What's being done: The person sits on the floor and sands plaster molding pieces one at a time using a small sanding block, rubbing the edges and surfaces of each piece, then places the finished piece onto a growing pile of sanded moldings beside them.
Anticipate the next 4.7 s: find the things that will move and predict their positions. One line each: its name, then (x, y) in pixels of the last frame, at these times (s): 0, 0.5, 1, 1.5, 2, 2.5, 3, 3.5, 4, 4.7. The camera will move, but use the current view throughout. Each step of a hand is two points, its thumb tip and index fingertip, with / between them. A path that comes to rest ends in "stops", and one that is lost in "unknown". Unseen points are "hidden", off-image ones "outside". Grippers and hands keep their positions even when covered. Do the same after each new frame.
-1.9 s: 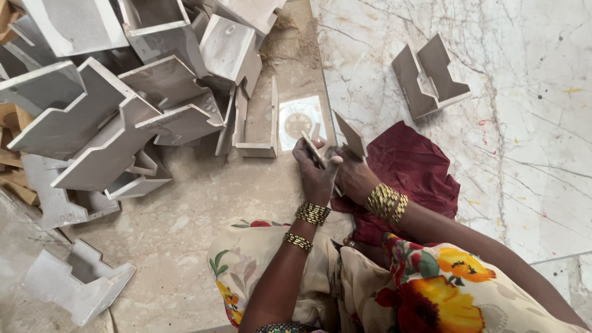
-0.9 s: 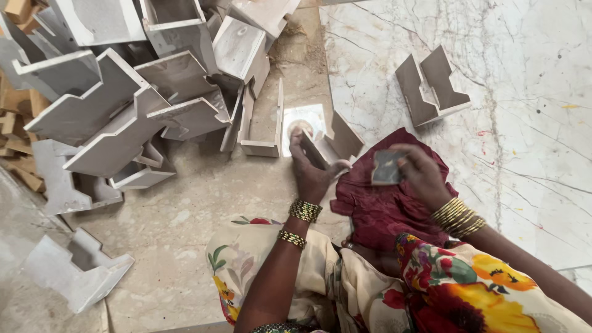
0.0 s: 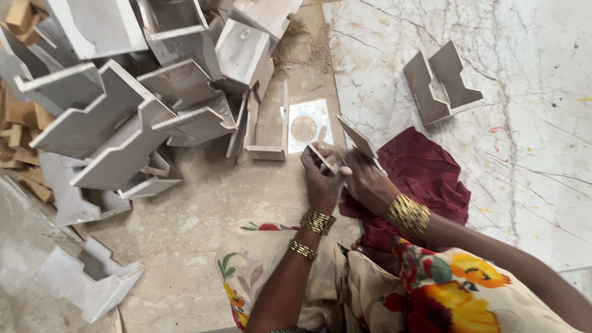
grey-white notched U-shaped molding: (340, 150) (340, 157) (355, 158) (351, 156) (344, 145) (345, 147) (349, 148) (349, 153) (349, 151) (359, 163)
small dark sanding block: (397, 163) (397, 160) (350, 192) (375, 162) (423, 163) (421, 158) (382, 124) (349, 104) (347, 108) (379, 142)
left hand: (351, 172)/(315, 143) (359, 178)/(313, 142) (367, 179)/(329, 140) (373, 184)/(329, 138) (353, 174)/(337, 136) (364, 185)/(352, 158) (344, 155)/(313, 131) (353, 158)/(322, 133) (353, 157)/(327, 130) (355, 165)/(343, 136)
right hand: (351, 181)/(349, 157) (411, 163)/(401, 150) (355, 200)/(345, 190) (389, 169)/(378, 160) (450, 170)/(427, 156) (443, 162)/(426, 146) (386, 128)/(389, 114) (348, 112)/(345, 96) (345, 122)/(343, 109) (382, 141)/(381, 138)

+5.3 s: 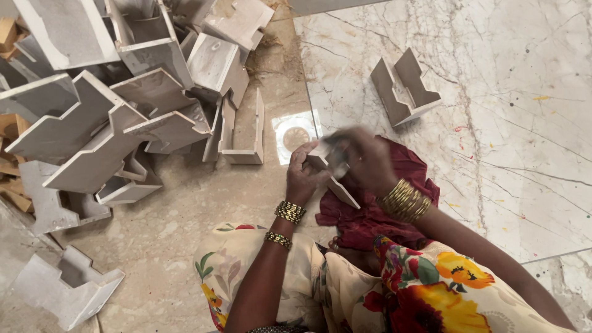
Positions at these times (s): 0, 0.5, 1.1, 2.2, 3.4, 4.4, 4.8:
grey-white notched U-shaped molding: (335, 176) (332, 179) (320, 177) (316, 156) (315, 144) (316, 135) (319, 134)
small dark sanding block: (337, 153) (339, 143) (317, 152) (330, 125) (320, 145) (336, 145) (323, 147)
left hand: (331, 172)/(317, 143) (302, 154)/(311, 151) (297, 154)/(308, 152) (301, 165)/(314, 172) (304, 153)/(300, 147) (336, 170)/(323, 165) (342, 175)/(326, 167)
right hand: (344, 141)/(337, 136) (349, 139)/(343, 134) (328, 150)/(322, 142) (328, 123)/(339, 123) (319, 148)/(325, 142) (337, 141)/(340, 137) (322, 139)/(327, 136)

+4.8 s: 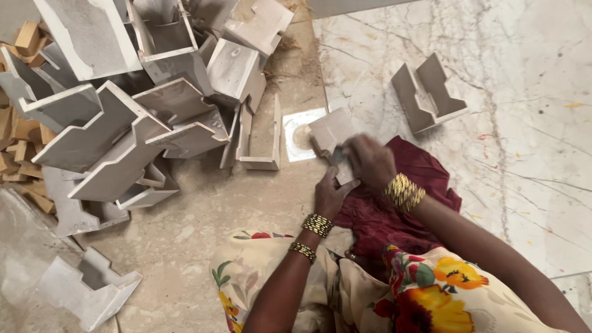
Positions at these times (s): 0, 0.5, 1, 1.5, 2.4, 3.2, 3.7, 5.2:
grey-white notched U-shaped molding: (335, 139) (341, 166) (347, 141) (366, 145) (363, 145) (355, 118) (334, 127) (334, 143)
small dark sanding block: (340, 154) (313, 137) (348, 166) (383, 159) (320, 173) (329, 134) hidden (321, 124)
left hand: (358, 182)/(342, 172) (363, 188)/(345, 180) (365, 187)/(350, 169) (363, 177)/(341, 151) (320, 172)/(318, 173) (325, 137)/(325, 127) (337, 164)/(340, 139) (312, 131)/(315, 104)
right hand: (339, 146)/(345, 143) (308, 126)/(312, 122) (343, 160)/(348, 152) (389, 156)/(393, 149) (358, 169)/(377, 137) (351, 117)/(355, 127) (352, 143)/(347, 121) (348, 152)/(342, 134)

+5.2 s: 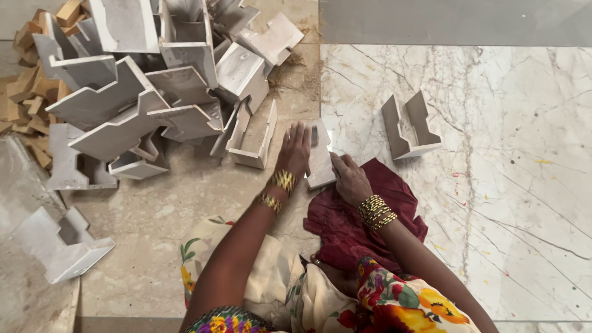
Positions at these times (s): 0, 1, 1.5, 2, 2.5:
grey-white notched U-shaped molding: (320, 155) (317, 148) (320, 143) (320, 177) (326, 185)
small dark sanding block: (313, 137) (337, 174) (354, 177) (352, 161) (345, 150)
left hand: (303, 142)/(310, 118) (321, 173)/(313, 166) (336, 159)/(300, 136) (320, 181)/(296, 157) (332, 189)/(303, 160)
right hand: (331, 166)/(329, 149) (337, 177)/(339, 165) (360, 177)/(359, 170) (362, 170)/(362, 158) (347, 159)/(343, 147)

